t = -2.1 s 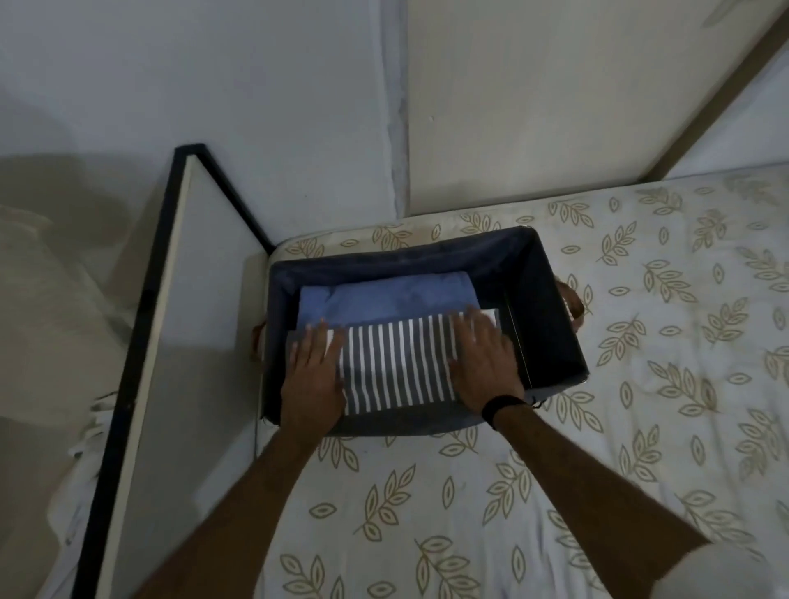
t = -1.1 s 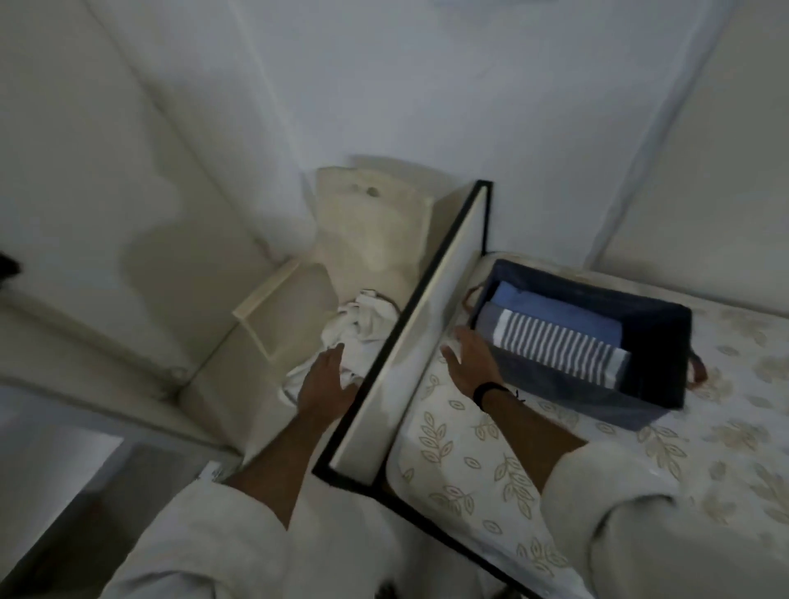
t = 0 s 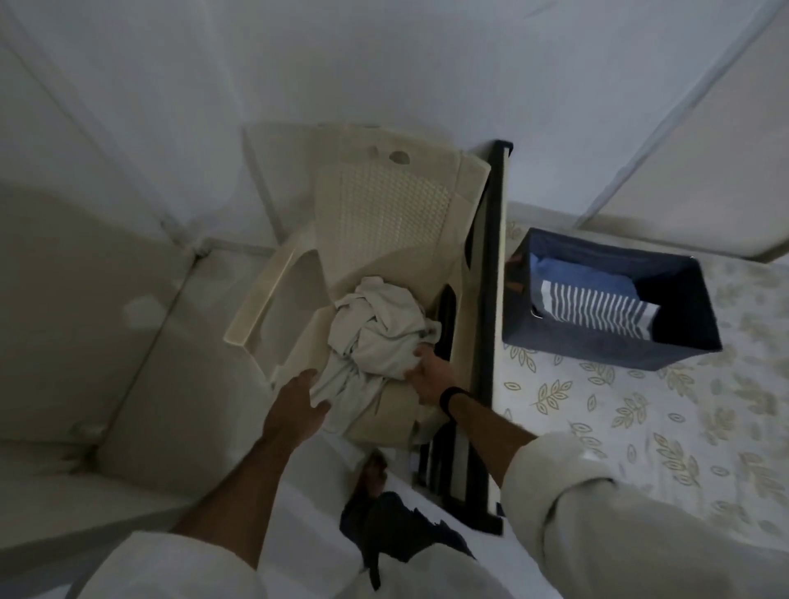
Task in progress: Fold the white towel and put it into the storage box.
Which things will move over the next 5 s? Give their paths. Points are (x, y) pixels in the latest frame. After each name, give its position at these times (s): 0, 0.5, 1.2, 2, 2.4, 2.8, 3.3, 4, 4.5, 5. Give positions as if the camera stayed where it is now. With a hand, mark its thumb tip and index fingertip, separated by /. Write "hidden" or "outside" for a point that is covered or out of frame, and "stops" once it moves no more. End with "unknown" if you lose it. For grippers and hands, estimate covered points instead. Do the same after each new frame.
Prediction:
white towel: (372, 340) (372, 330) (373, 317) outside outside outside outside outside outside outside
left hand: (330, 402)/(313, 371) (344, 331)/(334, 313) (377, 276)/(373, 282) outside outside outside outside outside outside outside
right hand: (403, 372)/(414, 355) (378, 339)/(417, 321) (398, 291)/(398, 283) outside outside outside outside outside outside outside

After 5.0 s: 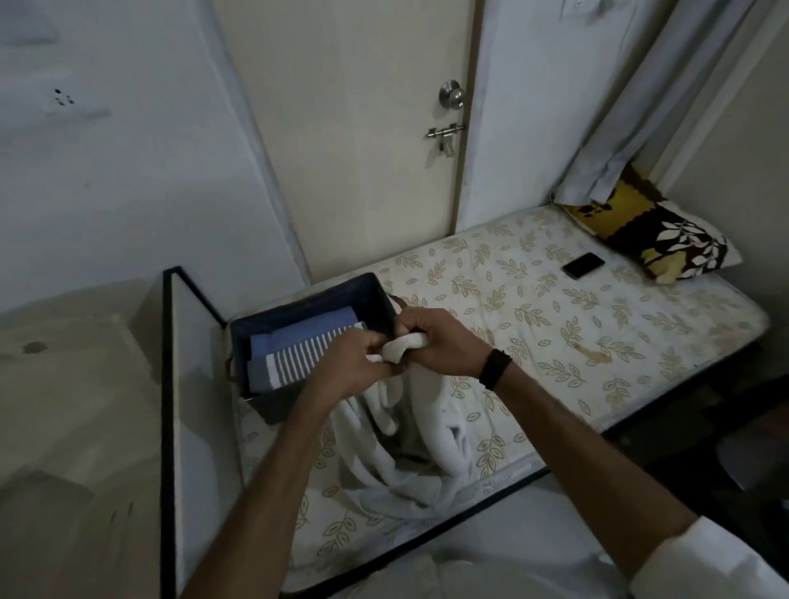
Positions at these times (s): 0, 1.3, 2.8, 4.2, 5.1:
white towel: (401, 432) (449, 410) (416, 402) (382, 421) (368, 418)
left hand: (405, 369)/(397, 360) (419, 392)/(412, 390) (365, 354)/(351, 375) (339, 353)/(327, 351) (321, 365)/(318, 365)
right hand: (398, 355)/(409, 349) (470, 280)/(465, 281) (408, 290)/(407, 286) (384, 295)/(376, 293) (362, 303)/(369, 314)

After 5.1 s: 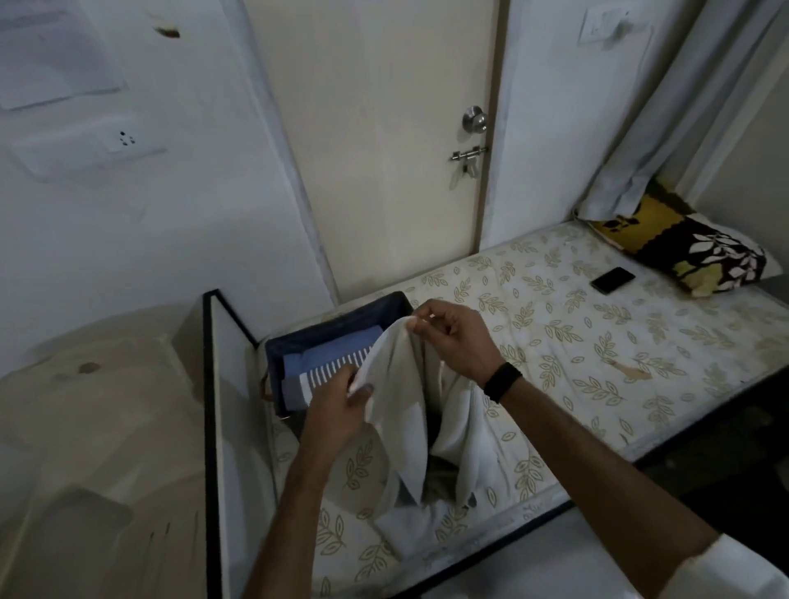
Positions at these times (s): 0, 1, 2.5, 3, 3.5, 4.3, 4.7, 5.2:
white towel: (419, 432) (447, 462) (474, 463) (482, 464) (477, 463) (456, 431) (407, 384) (364, 398)
left hand: (370, 380)/(366, 380) (465, 396)/(472, 375) (439, 391)/(445, 388) (454, 389)/(460, 387) (449, 392)/(463, 393) (375, 307)/(391, 316) (296, 219)/(313, 233) (205, 160)/(222, 178)
right hand: (411, 319)/(418, 329) (457, 384)/(462, 366) (452, 403)/(448, 400) (461, 393)/(458, 361) (459, 393)/(474, 360) (429, 385)/(440, 381) (434, 402)/(432, 384) (450, 477)/(445, 420)

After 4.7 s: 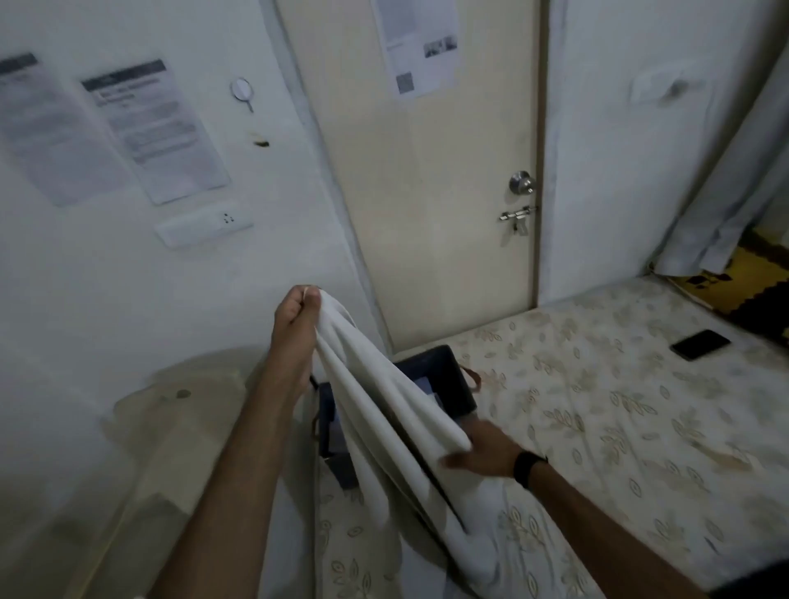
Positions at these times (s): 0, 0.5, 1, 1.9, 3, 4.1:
white towel: (404, 438) (365, 446) (352, 437) (375, 429) (424, 487) (422, 482)
left hand: (316, 292)/(327, 303) (254, 252)/(262, 265) (232, 242)/(241, 251) (243, 234)/(249, 247) (337, 346)/(322, 345) (345, 324)/(348, 339)
right hand: (440, 461)/(443, 443) (451, 544)/(463, 484) (454, 497)/(476, 496) (542, 484)/(546, 485) (552, 509)/(564, 518) (620, 542)/(630, 562)

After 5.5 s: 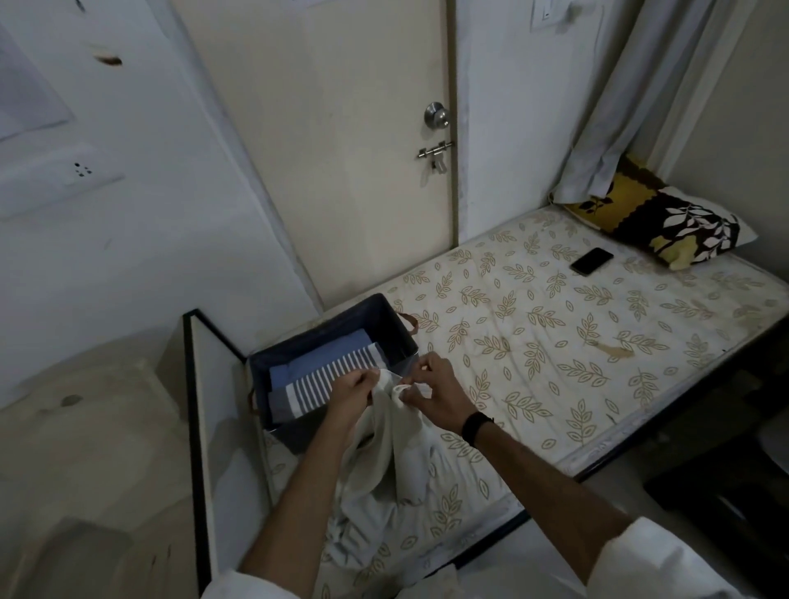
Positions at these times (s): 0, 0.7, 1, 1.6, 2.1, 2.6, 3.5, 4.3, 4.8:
white towel: (385, 467) (387, 465) (379, 454) (362, 447) (367, 445) (362, 440) (344, 401) (317, 441) (357, 530)
left hand: (377, 370)/(383, 375) (402, 365)/(400, 366) (374, 365)/(372, 364) (334, 369)/(333, 364) (335, 367)/(334, 361) (310, 372)/(307, 365) (219, 313)/(215, 307) (152, 357)/(143, 354) (85, 490)/(89, 481)
right hand: (402, 389)/(404, 389) (397, 370)/(406, 371) (394, 402)/(408, 400) (415, 428)/(413, 429) (413, 416)/(418, 407) (445, 380)/(452, 383) (435, 315)/(421, 320) (402, 290)/(409, 283) (442, 334)/(461, 331)

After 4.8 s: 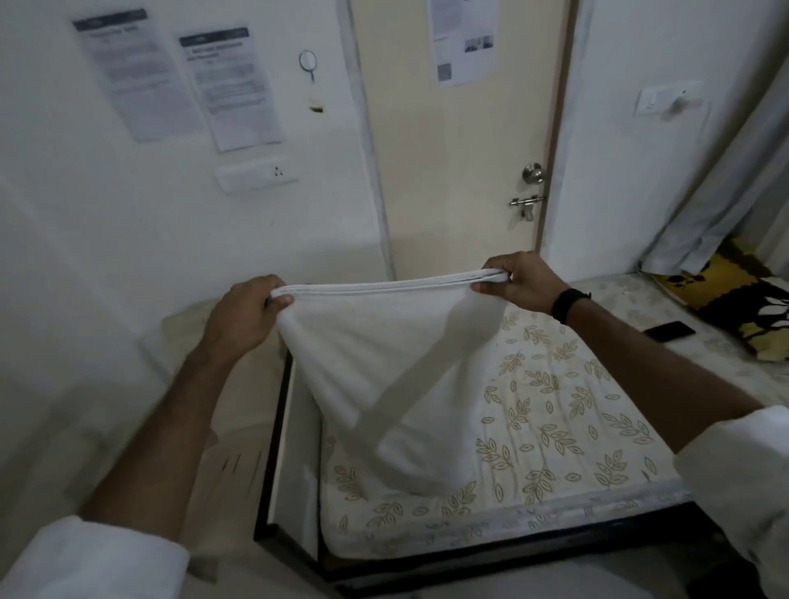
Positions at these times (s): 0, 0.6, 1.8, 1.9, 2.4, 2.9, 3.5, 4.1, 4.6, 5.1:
white towel: (397, 377) (386, 401) (405, 473) (411, 483) (402, 463) (368, 305) (383, 375) (384, 358) (391, 338) (418, 496)
left hand: (289, 294)/(284, 298) (273, 260)/(272, 261) (316, 437)/(312, 443) (321, 459)/(318, 468) (326, 422)/(324, 431) (280, 231)/(281, 236) (248, 208)/(245, 218) (280, 202)/(276, 211) (298, 300)/(297, 309) (336, 477)/(336, 488)
right hand: (476, 286)/(489, 288) (466, 260)/(477, 264) (483, 441)/(496, 441) (487, 464)/(500, 463) (467, 415)/(473, 421) (459, 214)/(459, 220) (476, 207)/(477, 215) (472, 204)/(474, 207) (470, 293)/(471, 301) (493, 475)/(502, 486)

